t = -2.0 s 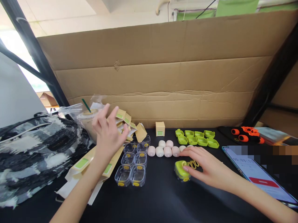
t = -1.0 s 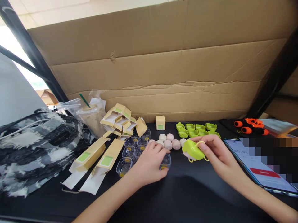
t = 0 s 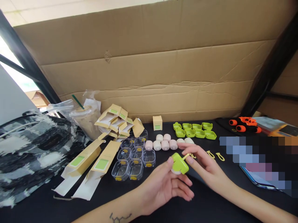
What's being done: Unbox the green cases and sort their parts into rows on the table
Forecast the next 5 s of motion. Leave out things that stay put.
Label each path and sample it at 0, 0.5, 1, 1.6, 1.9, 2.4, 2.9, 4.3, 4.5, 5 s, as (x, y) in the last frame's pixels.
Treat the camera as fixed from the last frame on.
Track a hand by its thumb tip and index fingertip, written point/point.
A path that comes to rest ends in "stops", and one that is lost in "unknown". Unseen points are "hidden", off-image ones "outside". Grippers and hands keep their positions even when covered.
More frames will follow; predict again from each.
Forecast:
green case lid: (179, 164) (176, 164) (177, 167) (180, 170) (185, 170) (187, 160) (187, 161) (183, 167) (173, 166) (175, 172)
white rounded pod: (175, 175) (173, 171) (176, 174) (178, 178) (179, 180) (157, 127) (152, 136) (151, 138) stops
yellow loop strap: (188, 156) (175, 155) (175, 159) (180, 159) (183, 159) (188, 159) (188, 160) (187, 163) (182, 166) (184, 174)
left hand: (173, 156)/(186, 176) (185, 173)/(172, 161) (188, 178)/(178, 153) (192, 188)/(190, 168) (190, 195)/(177, 164) (160, 130)/(158, 125) (155, 137)/(154, 132) (184, 172)/(183, 172) (179, 163)/(179, 170) (183, 178)/(177, 175)
right hand: (188, 159)/(184, 156) (184, 176)/(179, 163) (188, 177)/(182, 167) (191, 185)/(176, 161) (191, 185)/(177, 162) (187, 165)/(181, 149) (186, 167)/(181, 149) (185, 182)/(181, 159) (187, 174)/(179, 155) (180, 184)/(185, 180)

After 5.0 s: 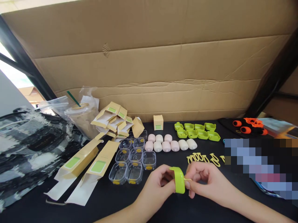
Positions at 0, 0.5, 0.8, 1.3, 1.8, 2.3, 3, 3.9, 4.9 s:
green case lid: (179, 180) (177, 177) (187, 189) (225, 167) (227, 155) (192, 125) hidden (172, 126) (172, 126)
yellow loop strap: (187, 180) (184, 177) (185, 176) (187, 174) (186, 166) (185, 161) stops
small kraft box with green label: (158, 123) (158, 123) (158, 123) (158, 123) (158, 123) (158, 123) (158, 123) (181, 163) (174, 169)
left hand: (186, 185)/(180, 180) (185, 179)/(176, 176) (189, 191)/(182, 183) (186, 174)/(182, 172) (184, 158)/(185, 161) (205, 208)/(210, 191) (206, 216)/(207, 206) (180, 177)/(176, 147) (172, 179)/(174, 155)
right hand: (183, 191)/(188, 186) (184, 192)/(179, 177) (187, 194)/(171, 174) (210, 168)/(211, 151) (214, 156)/(218, 146) (192, 127)/(193, 124) unknown

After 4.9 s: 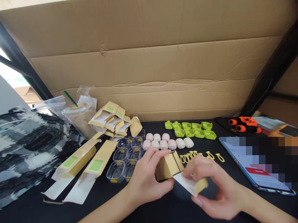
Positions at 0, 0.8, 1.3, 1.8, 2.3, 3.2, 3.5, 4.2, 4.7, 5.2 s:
small kraft box with green label: (170, 167) (172, 171) (177, 176) (173, 168) (171, 161) (174, 136) (182, 128) (171, 125) (173, 119) (125, 121)
green case with yellow loop: hidden (171, 167) (176, 166) (182, 161) (196, 152) (190, 187) stops
clear plastic case base: hidden hidden hidden hidden hidden hidden hidden hidden (190, 146) (164, 176)
left hand: (169, 177)/(171, 153) (172, 181)/(170, 167) (176, 184)/(179, 172) (171, 176)/(173, 160) (168, 170)/(163, 155) (176, 151)/(188, 150) (196, 143)/(201, 140) (183, 136)/(187, 132) (185, 134)/(192, 132) (132, 128)/(116, 115)
right hand: (193, 192)/(193, 181) (185, 181)/(176, 173) (181, 172)/(179, 166) (193, 161)/(194, 160) (199, 146)/(200, 148) (192, 144)/(186, 138) (194, 142)/(196, 135) (195, 148)/(193, 139) (195, 135)/(189, 137) (162, 172)/(158, 166)

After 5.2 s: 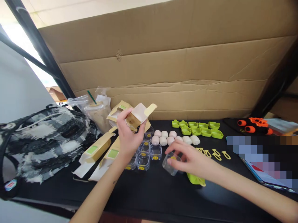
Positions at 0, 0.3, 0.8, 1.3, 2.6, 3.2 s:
small kraft box with green label: (137, 117) (138, 121) (137, 121) (144, 125) (175, 137) (175, 134)
clear plastic case base: (172, 164) (167, 169) (160, 168) (156, 163) (162, 162) (162, 162)
left hand: (145, 122)/(133, 110) (145, 128)/(134, 118) (144, 129)/(132, 118) (152, 132)/(136, 122) (171, 135)/(173, 132) (176, 137)/(174, 132)
right hand: (170, 161)/(166, 156) (176, 177)/(160, 167) (170, 172)/(167, 176) (164, 170)/(163, 159) (188, 153)/(187, 140) (195, 151)/(183, 152)

